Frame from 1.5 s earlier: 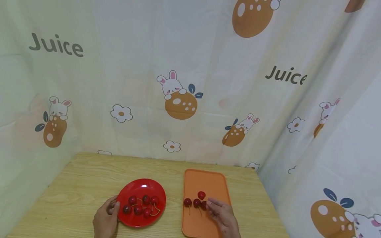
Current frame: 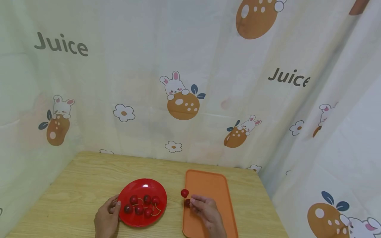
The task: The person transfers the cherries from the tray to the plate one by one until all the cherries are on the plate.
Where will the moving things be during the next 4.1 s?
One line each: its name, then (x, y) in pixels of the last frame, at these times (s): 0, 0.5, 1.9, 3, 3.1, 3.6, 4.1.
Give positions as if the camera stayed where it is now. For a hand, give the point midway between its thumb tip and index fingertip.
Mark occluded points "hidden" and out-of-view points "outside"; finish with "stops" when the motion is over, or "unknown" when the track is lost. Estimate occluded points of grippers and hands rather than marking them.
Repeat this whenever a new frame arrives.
red cherry: (185, 193) (180, 192) (169, 192) (160, 194) stops
right hand: (196, 195) (192, 194) (182, 193) (172, 193) (172, 193) (171, 193) (170, 196)

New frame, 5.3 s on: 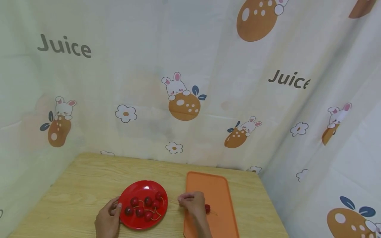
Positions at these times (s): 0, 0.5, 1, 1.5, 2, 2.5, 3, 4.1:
red cherry: (208, 208) (208, 208) (208, 208) (208, 208) (208, 208) (208, 208) (207, 208) (206, 200)
right hand: (186, 195) (199, 195) (214, 194) (222, 199) (223, 209) (222, 210) (223, 208) (220, 202)

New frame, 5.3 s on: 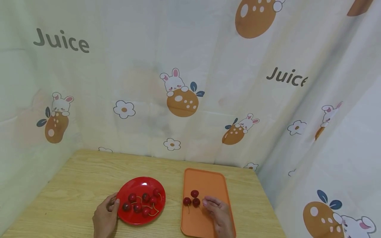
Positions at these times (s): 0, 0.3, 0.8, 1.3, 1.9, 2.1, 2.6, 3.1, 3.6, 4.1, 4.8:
red cherry: (195, 194) (193, 193) (189, 192) (185, 193) (181, 193) (178, 194) (174, 191) (170, 190) (167, 188) (162, 186) (153, 188)
right hand: (209, 196) (208, 196) (204, 195) (200, 195) (196, 194) (194, 194) (190, 192) (187, 190) (182, 189) (178, 188) (169, 189)

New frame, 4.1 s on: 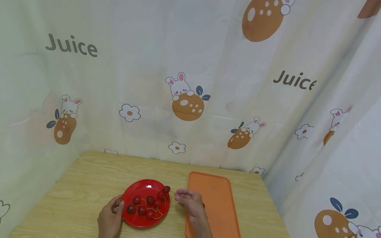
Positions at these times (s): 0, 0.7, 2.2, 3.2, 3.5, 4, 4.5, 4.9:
red cherry: (167, 189) (158, 191) stops
right hand: (183, 191) (174, 192) (168, 191) (179, 189) (192, 189) (208, 187) (216, 190) (218, 195)

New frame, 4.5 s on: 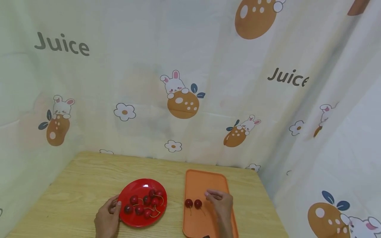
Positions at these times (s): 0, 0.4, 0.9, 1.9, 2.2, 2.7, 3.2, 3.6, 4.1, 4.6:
red cherry: (198, 204) (198, 204) (198, 204) (198, 204) (198, 204) (198, 201) (199, 200) (198, 197) (194, 195) (190, 193)
right hand: (213, 188) (214, 194) (210, 204) (210, 208) (210, 208) (211, 205) (211, 203) (210, 201) (207, 198) (205, 196)

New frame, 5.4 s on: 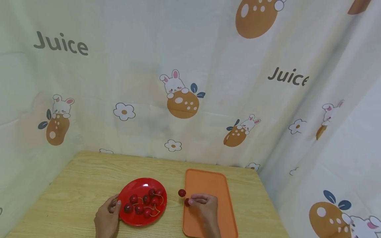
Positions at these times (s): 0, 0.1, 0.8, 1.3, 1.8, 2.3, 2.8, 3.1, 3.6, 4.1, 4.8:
red cherry: (182, 193) (181, 193) (173, 193) (169, 192) (166, 191) (161, 190) (160, 189) (157, 189) (153, 188) (148, 188) (146, 190)
right hand: (197, 196) (195, 196) (189, 195) (184, 194) (181, 192) (178, 192) (176, 189) (173, 189) (168, 187) (163, 188) (160, 188)

